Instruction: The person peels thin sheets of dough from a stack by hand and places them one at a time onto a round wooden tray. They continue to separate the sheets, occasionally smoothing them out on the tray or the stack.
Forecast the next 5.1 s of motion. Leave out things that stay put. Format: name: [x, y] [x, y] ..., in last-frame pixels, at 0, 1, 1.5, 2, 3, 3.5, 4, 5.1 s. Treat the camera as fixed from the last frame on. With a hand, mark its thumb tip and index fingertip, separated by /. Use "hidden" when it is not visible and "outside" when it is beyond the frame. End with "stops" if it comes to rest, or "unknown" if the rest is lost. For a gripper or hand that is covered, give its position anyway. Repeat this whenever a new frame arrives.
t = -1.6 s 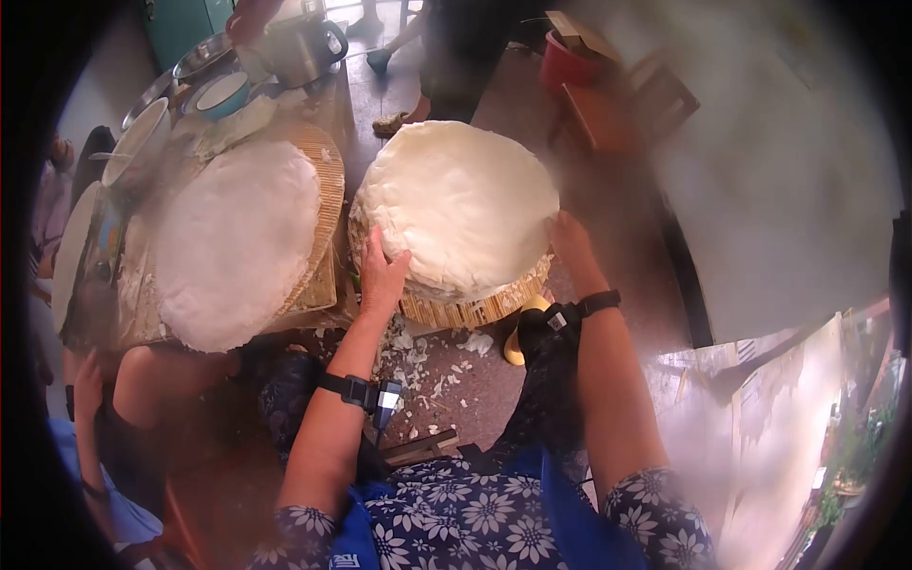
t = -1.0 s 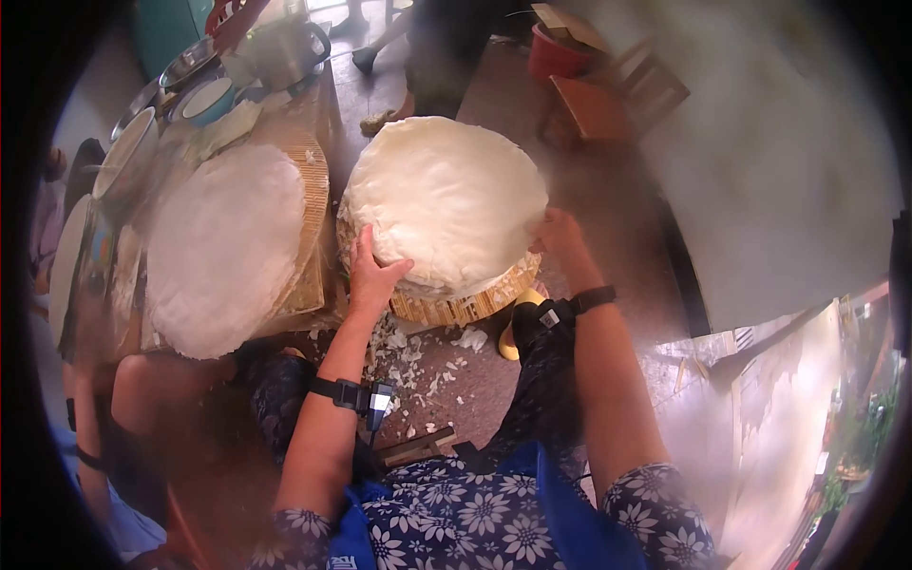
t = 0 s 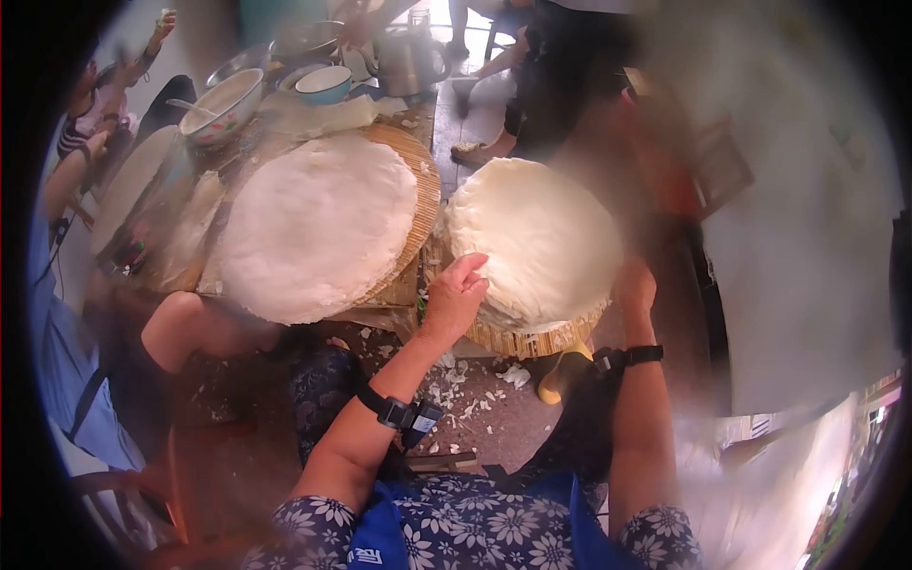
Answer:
thin round dough sheet: [318, 227] [312, 228] [313, 227] [319, 225] [550, 224] [539, 241] stops
left hand: [483, 284]/[481, 258] [212, 270]/[204, 259] [204, 275]/[197, 267] [232, 266]/[223, 255] [475, 252]/[460, 213] [471, 263]/[456, 242] [467, 262]/[452, 242] [473, 301]/[471, 260]
right hand: [615, 268]/[628, 260] [401, 218]/[405, 210] [393, 197]/[396, 202] [389, 209]/[385, 197] [628, 258]/[627, 245] [618, 271]/[614, 266] [612, 269]/[618, 267] [621, 267]/[631, 258]

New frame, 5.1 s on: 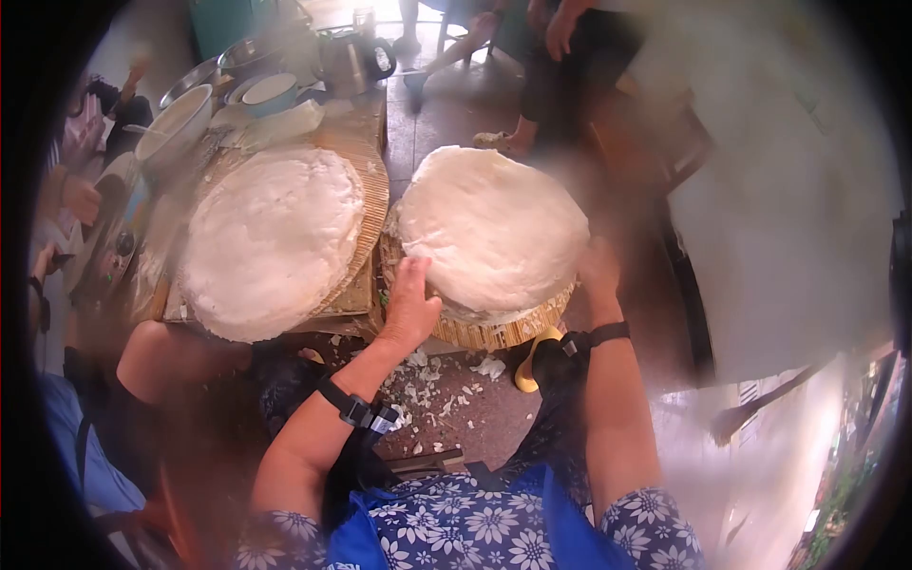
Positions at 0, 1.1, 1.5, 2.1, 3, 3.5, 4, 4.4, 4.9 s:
rough round dough sheet: [272, 239] [272, 239] [272, 239] [272, 239] [265, 239] [260, 237] [256, 235] [235, 245] [310, 256]
left hand: [431, 299]/[425, 258] [421, 310]/[437, 275] [426, 310]/[437, 275] [403, 312]/[407, 301] [174, 290]/[165, 280] [169, 292]/[160, 282] [175, 276]/[171, 260] [256, 422]/[287, 391] [235, 315]/[238, 317]
right hand: [583, 249]/[594, 238] [427, 184]/[434, 169] [437, 181]/[443, 169] [353, 215]/[354, 212] [323, 198]/[330, 204] [329, 205]/[330, 213] [296, 206]/[297, 194] [206, 228]/[207, 201] [367, 282]/[375, 257]

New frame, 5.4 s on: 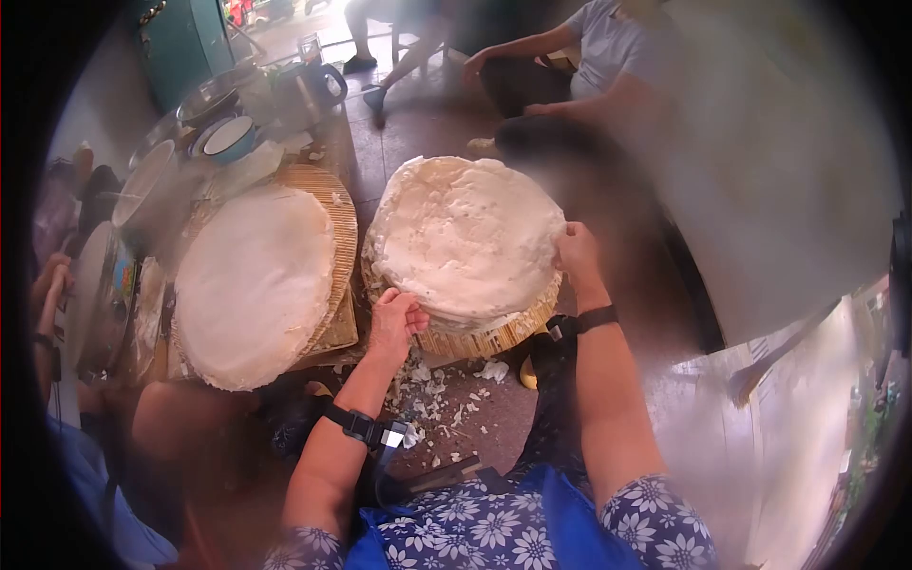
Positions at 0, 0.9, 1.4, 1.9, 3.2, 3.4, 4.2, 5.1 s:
rough round dough sheet: [469, 237] [489, 229] [491, 226] [494, 224] stops
left hand: [413, 295]/[412, 297] [452, 274]/[446, 277] [457, 280]/[434, 271] [456, 284]/[444, 272] [449, 279]/[460, 268] [387, 262]/[390, 242] [201, 310]/[185, 299] [202, 313]/[185, 302]
right hand: [554, 235]/[557, 230] [568, 233]/[571, 224] [572, 227]/[577, 219] [494, 269]/[480, 268] [487, 252]/[477, 251] [452, 246]/[440, 245] [398, 218]/[394, 216] [398, 206]/[398, 206]

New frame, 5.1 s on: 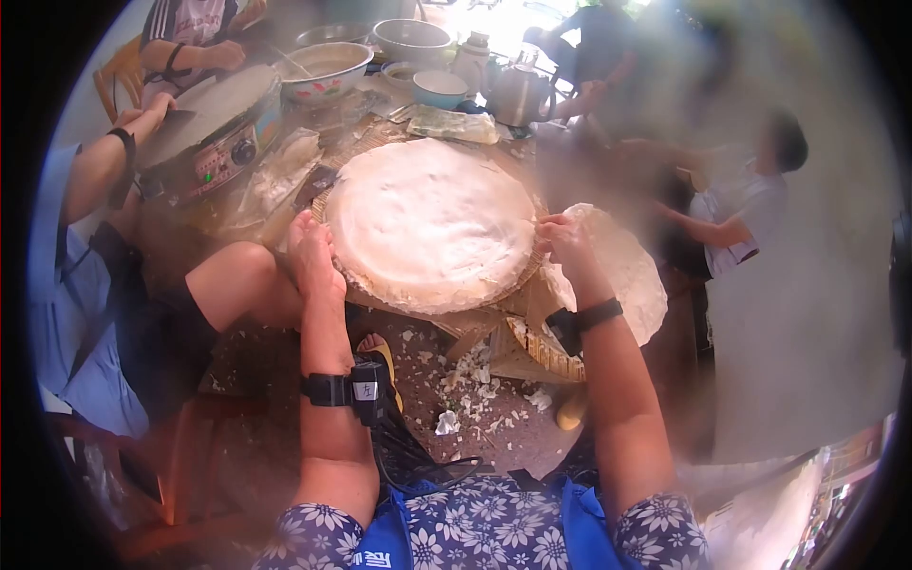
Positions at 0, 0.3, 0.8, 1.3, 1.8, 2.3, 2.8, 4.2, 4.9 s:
thin round dough sheet: [432, 224] [432, 224] [432, 224] [436, 225] [441, 222] [446, 215] [447, 204] [619, 278] [607, 280]
left hand: [326, 227]/[311, 210] [324, 227]/[309, 210] [318, 225]/[303, 209] [325, 228]/[306, 217] [343, 221]/[329, 208] [343, 225]/[327, 213] [352, 219]/[347, 206] [589, 292]/[585, 289] [576, 297]/[571, 298]
right hand: [541, 226]/[540, 227] [540, 226]/[540, 226] [547, 217]/[550, 219] [543, 215]/[542, 218] [538, 220]/[538, 213] [550, 210]/[544, 197] [542, 221]/[543, 202] [677, 294]/[679, 277] [659, 300]/[668, 290]

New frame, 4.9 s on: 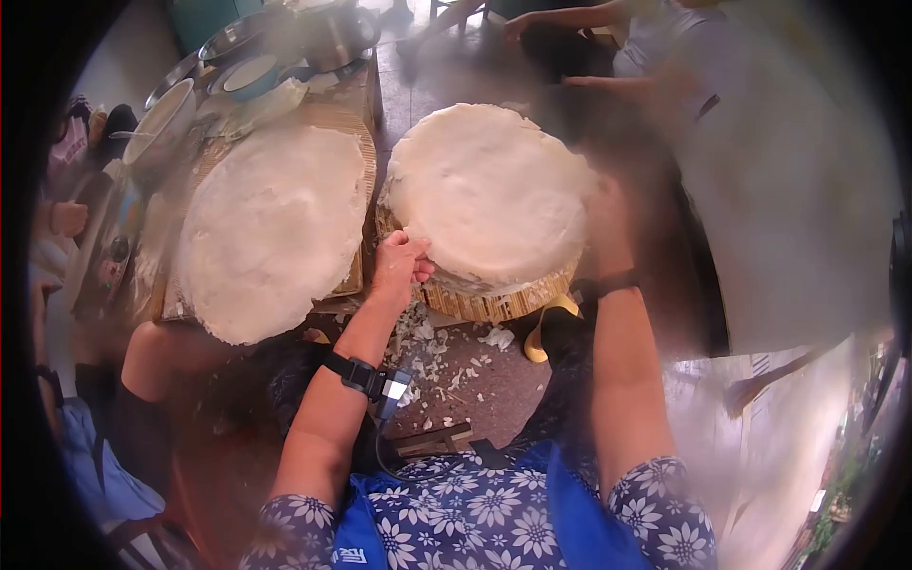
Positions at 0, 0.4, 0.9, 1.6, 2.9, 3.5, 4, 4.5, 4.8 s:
rough round dough sheet: [271, 232] [271, 232] [271, 232] [271, 232] [271, 232] [280, 224] [282, 222] [267, 207] [260, 212]
left hand: [427, 239]/[423, 242] [428, 239]/[425, 241] [428, 238]/[411, 236] [436, 246]/[400, 226] [417, 325]/[426, 298] [209, 343]/[200, 334] [217, 331]/[212, 327] [175, 282]/[180, 275] [183, 287]/[187, 280]
right hand: [584, 193]/[597, 175] [596, 192]/[608, 181] [597, 200]/[606, 195] [575, 228]/[580, 225] [360, 183]/[364, 187] [337, 190]/[337, 189] [341, 180]/[344, 173] [357, 179]/[366, 173] [319, 282]/[287, 238]

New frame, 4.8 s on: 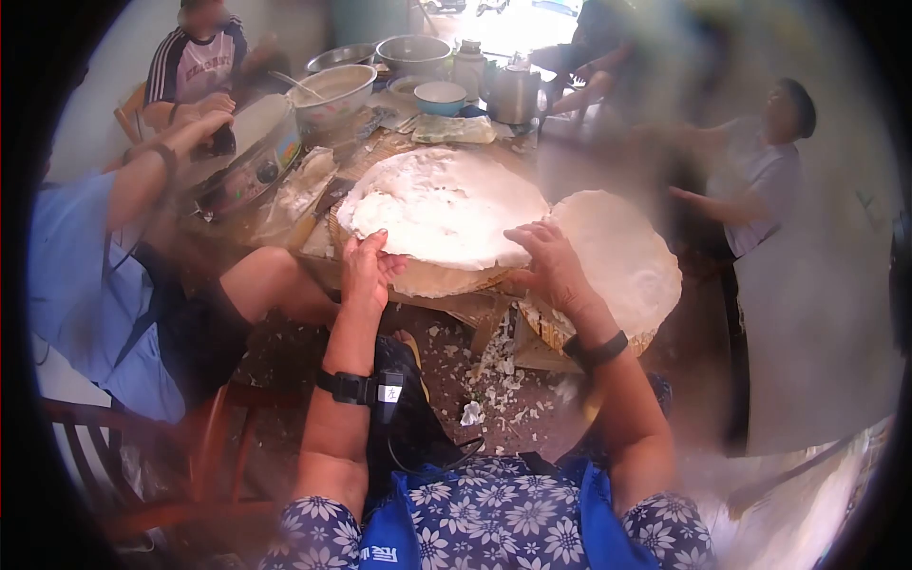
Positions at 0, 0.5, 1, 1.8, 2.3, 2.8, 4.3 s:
rough round dough sheet: [447, 209] [446, 213] [457, 222] [463, 230] [541, 236] [622, 259] [615, 259]
left hand: [382, 230]/[381, 228] [363, 275]/[356, 271] [375, 261]/[379, 259] [405, 290]/[394, 265] [481, 280]/[469, 243] [576, 268]/[572, 254] [559, 269]/[546, 253]
right hand: [517, 273]/[511, 233] [508, 247]/[503, 233] [527, 262]/[523, 245] [548, 220]/[551, 214] [631, 259]/[631, 251] [670, 297]/[672, 289] [671, 299]/[670, 304]

